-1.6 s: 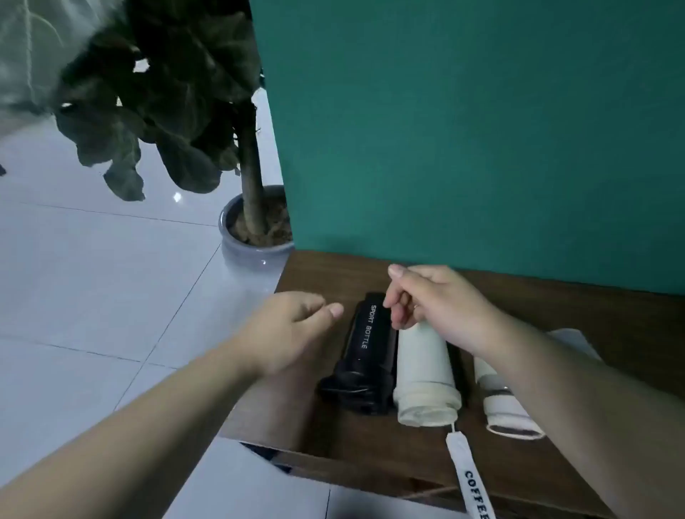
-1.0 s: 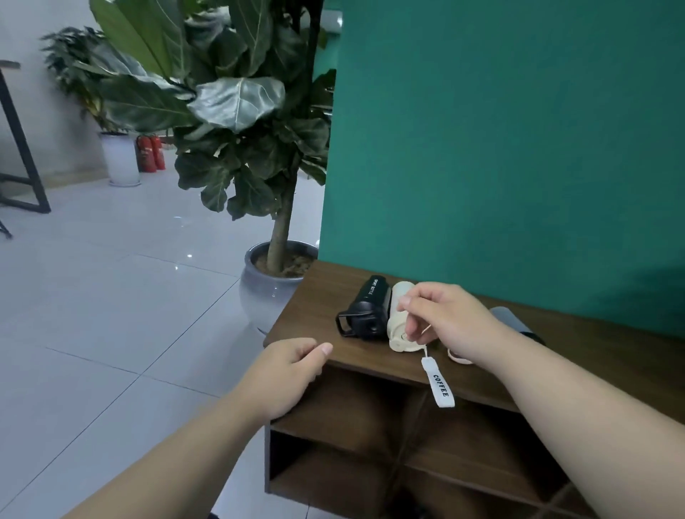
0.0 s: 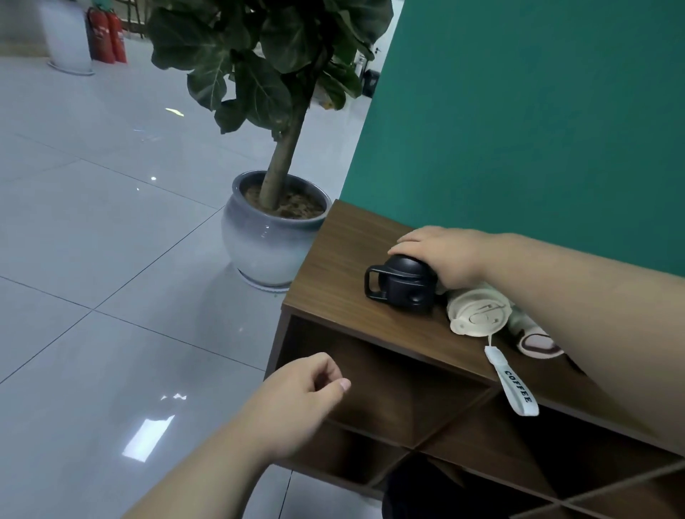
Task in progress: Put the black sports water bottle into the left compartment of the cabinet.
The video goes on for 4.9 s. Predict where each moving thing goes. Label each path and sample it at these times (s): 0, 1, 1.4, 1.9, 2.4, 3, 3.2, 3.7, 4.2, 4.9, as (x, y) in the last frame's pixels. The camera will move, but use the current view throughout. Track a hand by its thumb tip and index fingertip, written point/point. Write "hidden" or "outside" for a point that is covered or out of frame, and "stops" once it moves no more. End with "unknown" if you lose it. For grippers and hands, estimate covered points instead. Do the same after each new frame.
black sports water bottle: (407, 280) (351, 424) (334, 377) (322, 375) (321, 370) (321, 370) (321, 368) stops
left hand: (346, 375)/(338, 390) (315, 445)/(317, 424) (310, 416)/(308, 398) (303, 403)/(299, 396) (302, 407)/(294, 384) (296, 408)/(293, 383) (295, 407)/(293, 384) (297, 407)/(292, 385) (297, 407)/(291, 383) (301, 423)/(296, 402)
right hand: (442, 292)/(392, 261) (337, 475)/(353, 406) (314, 408)/(342, 369) (302, 399)/(332, 364) (324, 398)/(337, 350) (306, 387)/(335, 348) (308, 387)/(337, 348) (315, 388)/(333, 345) (316, 390)/(339, 347) (321, 417)/(359, 361)

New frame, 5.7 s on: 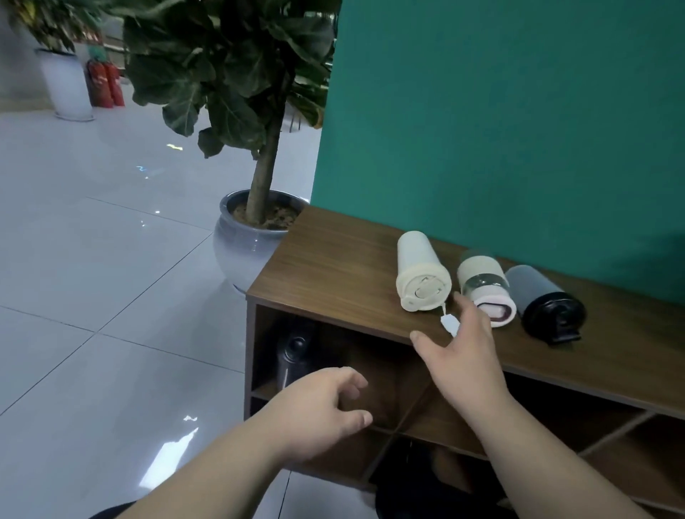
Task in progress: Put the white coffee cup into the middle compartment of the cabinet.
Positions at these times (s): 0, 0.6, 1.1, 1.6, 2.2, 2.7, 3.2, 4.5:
white coffee cup with strap: (422, 272) (427, 265) (412, 383) (371, 404) (362, 384) (361, 378) (364, 375) (370, 369)
left hand: (372, 409)/(369, 378) (351, 391)/(351, 375) (354, 428)/(357, 339) (344, 459)/(342, 410) (363, 430)/(350, 401) (353, 416)/(340, 389) (346, 419)/(336, 388) (346, 423)/(342, 389)
right hand: (413, 333)/(453, 294) (404, 283)/(471, 259) (449, 418)/(461, 317) (371, 435)/(396, 365) (354, 394)/(372, 347) (351, 386)/(375, 346) (349, 381)/(379, 350) (381, 410)/(413, 365)

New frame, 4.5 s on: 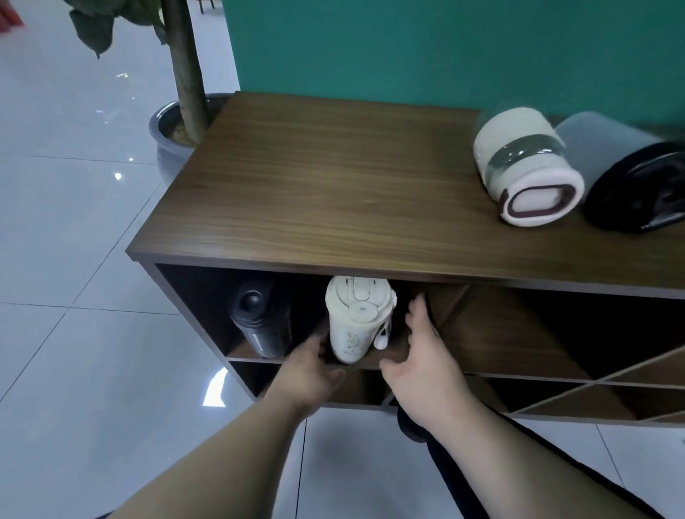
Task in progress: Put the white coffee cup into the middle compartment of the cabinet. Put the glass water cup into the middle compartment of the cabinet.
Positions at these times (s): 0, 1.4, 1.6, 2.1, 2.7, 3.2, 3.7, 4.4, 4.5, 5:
glass cup with cream sleeve and pink lid: (524, 164) (518, 164) (539, 249) (535, 384) (493, 333) (489, 333) (491, 333) (495, 332) (497, 332) (498, 326)
left hand: (343, 374)/(335, 333) (424, 359)/(429, 353) (438, 383)/(436, 344) (524, 473)/(491, 377) (504, 371)/(477, 335) (483, 370)/(461, 333) (477, 367)/(459, 330) (472, 373)/(465, 327) (473, 377)/(462, 326) (506, 408)/(489, 371)
right hand: (382, 360)/(419, 293) (515, 200)/(584, 174) (621, 278)/outside (569, 408)/(568, 319) (492, 338)/(503, 299) (491, 340)/(504, 307) (488, 335)/(507, 306) (486, 345)/(514, 306) (485, 349)/(521, 298) (533, 374)/(557, 327)

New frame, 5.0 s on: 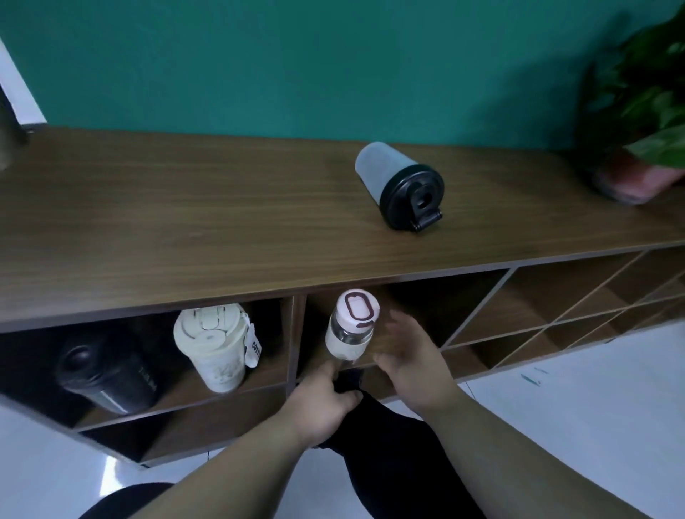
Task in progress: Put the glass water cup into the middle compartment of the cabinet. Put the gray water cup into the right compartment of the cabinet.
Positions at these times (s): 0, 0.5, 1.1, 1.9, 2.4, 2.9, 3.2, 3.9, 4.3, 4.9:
gray shaker cup with black lid: (399, 185) (399, 185) (399, 183) (461, 341) (423, 320) (412, 323) (414, 322) stops
left hand: (360, 393)/(350, 364) (361, 384)/(363, 377) (380, 354)/(384, 347) (454, 390)/(434, 313) (427, 358)/(405, 318) (415, 344)/(403, 321) (406, 349)/(385, 321) (404, 341)/(383, 320) (405, 343)/(387, 318) (412, 343)/(397, 315)
right hand: (369, 357)/(388, 314) (423, 278)/(446, 254) (394, 176)/(464, 188) (478, 363)/(462, 289) (415, 323)/(438, 294) (411, 335)/(425, 294) (412, 334)/(431, 288) (410, 332)/(426, 289) stops

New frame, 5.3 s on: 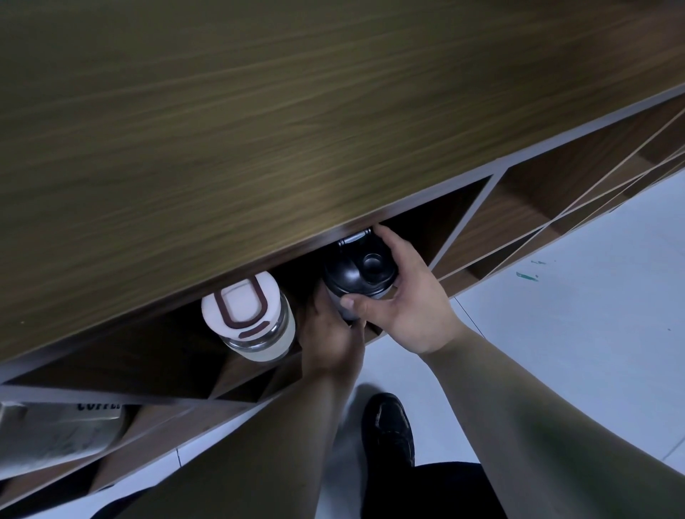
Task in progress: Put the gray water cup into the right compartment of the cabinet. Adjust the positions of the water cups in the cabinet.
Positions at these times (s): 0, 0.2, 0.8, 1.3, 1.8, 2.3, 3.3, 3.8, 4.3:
white coffee cup with strap: (53, 438) (53, 438) (53, 438) (53, 438) (53, 438) (53, 438) (53, 438) (20, 411) (1, 424)
glass cup with cream sleeve and pink lid: (249, 316) (249, 316) (249, 316) (252, 319) (253, 318) (255, 315) (264, 314) stops
left hand: (358, 306)/(329, 272) (361, 305)/(333, 267) (326, 386)/(326, 370) (271, 367)/(206, 321) (273, 351)/(241, 307) (275, 352)/(241, 307) outside/(69, 507) (17, 500)/outside (45, 464)/(20, 412)
right hand: (341, 300)/(373, 226) (337, 304)/(372, 223) (303, 332)/(332, 240) (215, 354)/(273, 266) (217, 347)/(248, 274) (217, 347)/(254, 269) outside/(10, 410) outside outside

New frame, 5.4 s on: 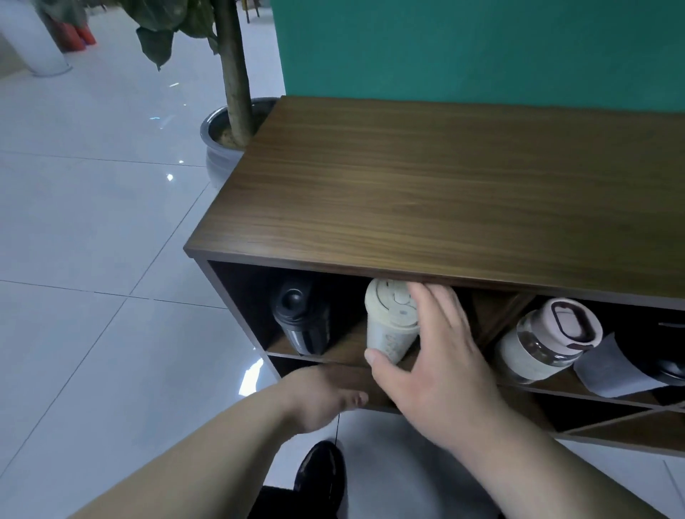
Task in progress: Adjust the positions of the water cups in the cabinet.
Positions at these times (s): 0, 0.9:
left hand: (358, 397)/(358, 390) (319, 345)/(296, 321)
right hand: (368, 353)/(392, 284) (285, 329)/(334, 275)

